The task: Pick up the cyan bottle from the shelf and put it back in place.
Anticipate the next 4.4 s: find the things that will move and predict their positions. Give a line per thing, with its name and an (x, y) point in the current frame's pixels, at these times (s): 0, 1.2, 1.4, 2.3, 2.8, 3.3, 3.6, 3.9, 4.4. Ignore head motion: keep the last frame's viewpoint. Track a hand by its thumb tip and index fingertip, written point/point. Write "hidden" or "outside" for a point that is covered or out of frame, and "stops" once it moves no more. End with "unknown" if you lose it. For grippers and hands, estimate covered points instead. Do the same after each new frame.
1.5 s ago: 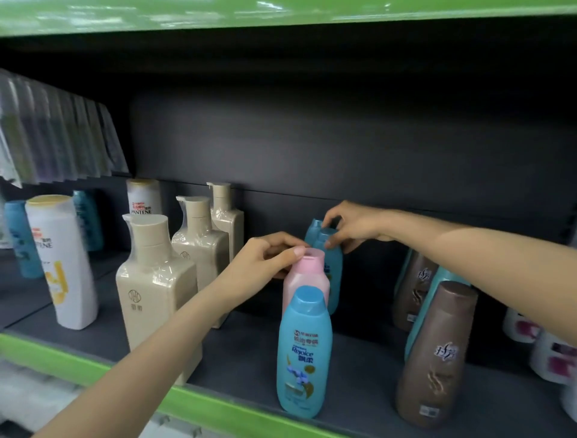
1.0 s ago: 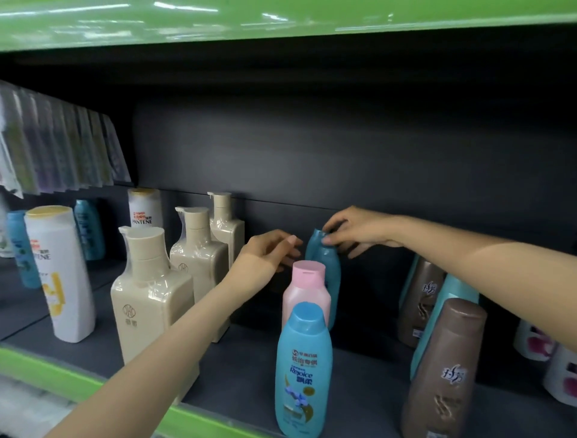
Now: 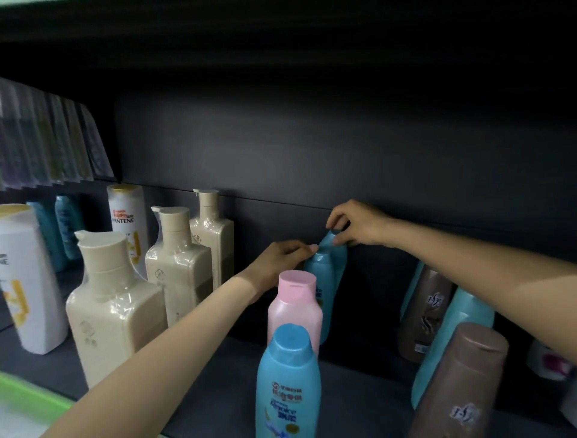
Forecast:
cyan shampoo bottle: (334, 265) (393, 418) outside hidden hidden hidden hidden hidden outside
left hand: (316, 247)/(313, 262) (335, 300)/(353, 254) outside/(358, 422) outside outside outside outside outside outside/(165, 384)
right hand: (330, 243)/(326, 230) (436, 221)/(419, 189) (376, 413)/(370, 348) unknown

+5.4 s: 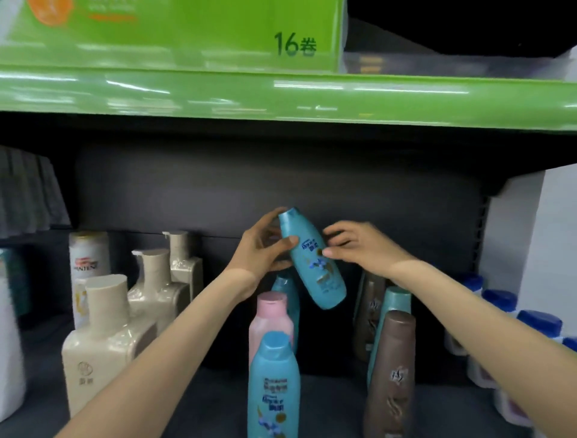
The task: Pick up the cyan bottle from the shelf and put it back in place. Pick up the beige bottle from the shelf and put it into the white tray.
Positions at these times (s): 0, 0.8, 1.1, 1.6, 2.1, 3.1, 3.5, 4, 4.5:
cyan shampoo bottle: (314, 259) (305, 283) (302, 300) (297, 296) (296, 293) stops
beige pump bottle: (108, 366) (108, 366) (108, 366) (108, 366) (108, 366) (108, 366) (114, 381) (116, 374) (89, 421)
left hand: (298, 237)/(292, 211) (285, 267)/(287, 267) (285, 272)/(289, 271) (284, 273)/(288, 271) (280, 273)/(284, 268) (86, 359)/(97, 333) (114, 390)/(88, 304) (133, 383)/(86, 301) outside/(57, 305)
right hand: (321, 252)/(318, 232) (307, 261)/(306, 247) (304, 275)/(301, 264) (294, 269)/(293, 261) (292, 260)/(288, 251) (140, 343)/(159, 298) (115, 373)/(156, 319) (128, 371)/(137, 336) (114, 403)/(111, 400)

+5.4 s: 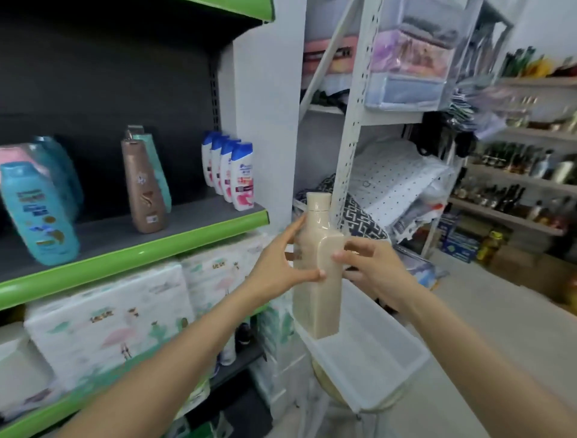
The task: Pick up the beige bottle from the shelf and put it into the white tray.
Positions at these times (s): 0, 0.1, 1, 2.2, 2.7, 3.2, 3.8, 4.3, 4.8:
beige pump bottle: (317, 271) (336, 273) (350, 299) (345, 303) (346, 306) (346, 306) hidden hidden hidden
left hand: (327, 276)/(308, 212) (351, 282)/(330, 219) (354, 302)/(343, 267) (344, 305)/(337, 285) (337, 292)/(334, 286) (260, 311)/(254, 306) outside outside outside
right hand: (331, 254)/(325, 243) (352, 259)/(349, 249) (354, 289)/(362, 280) (350, 304)/(357, 295) (358, 304)/(355, 299) (287, 313)/(279, 310) outside outside outside

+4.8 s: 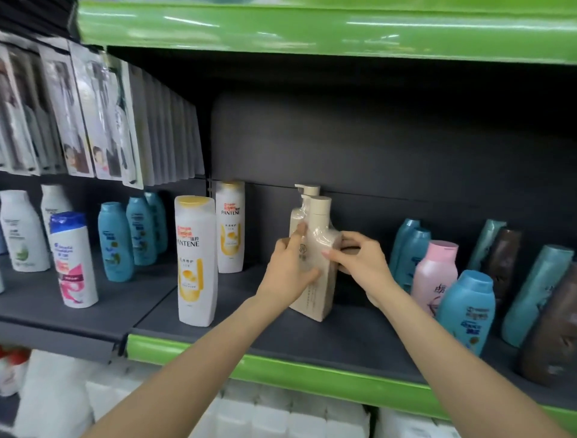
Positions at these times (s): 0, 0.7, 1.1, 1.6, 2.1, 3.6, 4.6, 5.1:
beige pump bottle: (316, 266) (312, 257) (308, 255) (301, 249) (302, 248) (300, 258) (305, 256) (305, 256)
beige pump bottle: (302, 228) (302, 228) (302, 228) (302, 228) (302, 228) (302, 228) (318, 230) (326, 232)
left hand: (320, 266)/(302, 216) (303, 246)/(309, 219) (302, 242)/(296, 213) (282, 227)/(291, 218) (299, 232)/(292, 202) (289, 255)/(290, 212) (315, 199)/(311, 192) (317, 210)/(311, 195)
right hand: (321, 250)/(329, 235) (319, 249)/(323, 231) (314, 241)/(329, 223) (314, 271)/(321, 226) (328, 235)/(334, 207) (309, 237)/(312, 215) (318, 189)/(316, 178) (315, 195)/(318, 191)

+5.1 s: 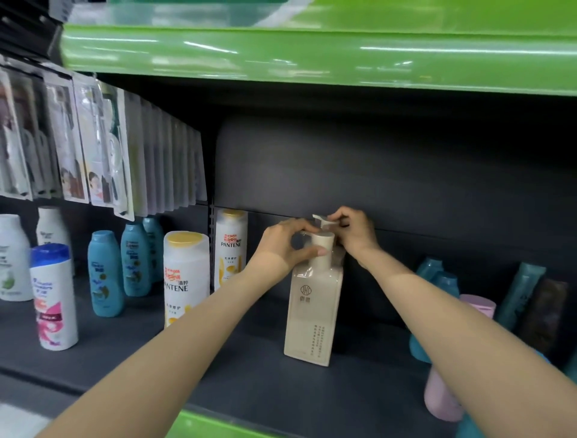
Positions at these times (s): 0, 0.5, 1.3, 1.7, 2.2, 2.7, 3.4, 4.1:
beige pump bottle: (335, 266) (373, 313) outside outside outside outside outside (346, 417)
left hand: (326, 250)/(319, 232) (325, 249)/(320, 227) outside/(247, 377) outside outside outside outside outside/(325, 430)
right hand: (325, 229)/(327, 224) (364, 237)/(367, 231) (304, 327)/(311, 309) outside/(253, 437) unknown

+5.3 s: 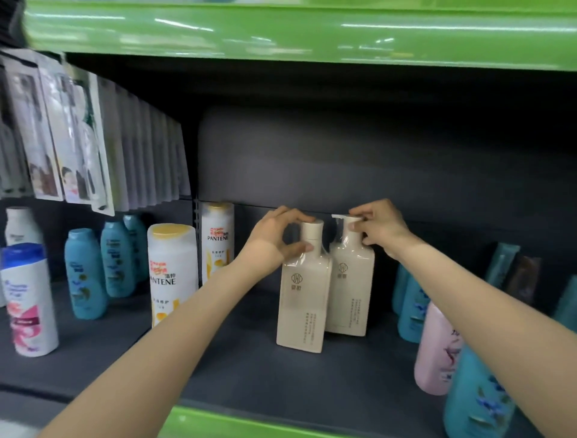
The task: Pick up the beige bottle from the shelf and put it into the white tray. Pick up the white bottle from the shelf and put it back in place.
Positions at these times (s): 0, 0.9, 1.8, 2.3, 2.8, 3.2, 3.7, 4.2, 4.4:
beige pump bottle: (350, 282) (332, 272) (341, 251) stops
white Pantene bottle with gold cap: (173, 289) (173, 289) (177, 300) (178, 298) (186, 291) (191, 296) (190, 291) (181, 292) (180, 293)
left hand: (311, 245)/(311, 220) (310, 245)/(313, 218) (169, 268)/(152, 213) (163, 321)/(135, 235) (153, 310)/(168, 255) (130, 322)/(147, 269) (120, 314)/(128, 266) (105, 326)/(110, 279) (103, 327)/(113, 278)
right hand: (349, 226)/(350, 211) (323, 223)/(326, 207) (179, 268)/(195, 236) (167, 270)/(177, 250) (185, 276)/(205, 265) (210, 285)/(224, 271) (219, 284)/(238, 266) (210, 292)/(222, 256) (212, 288)/(234, 261)

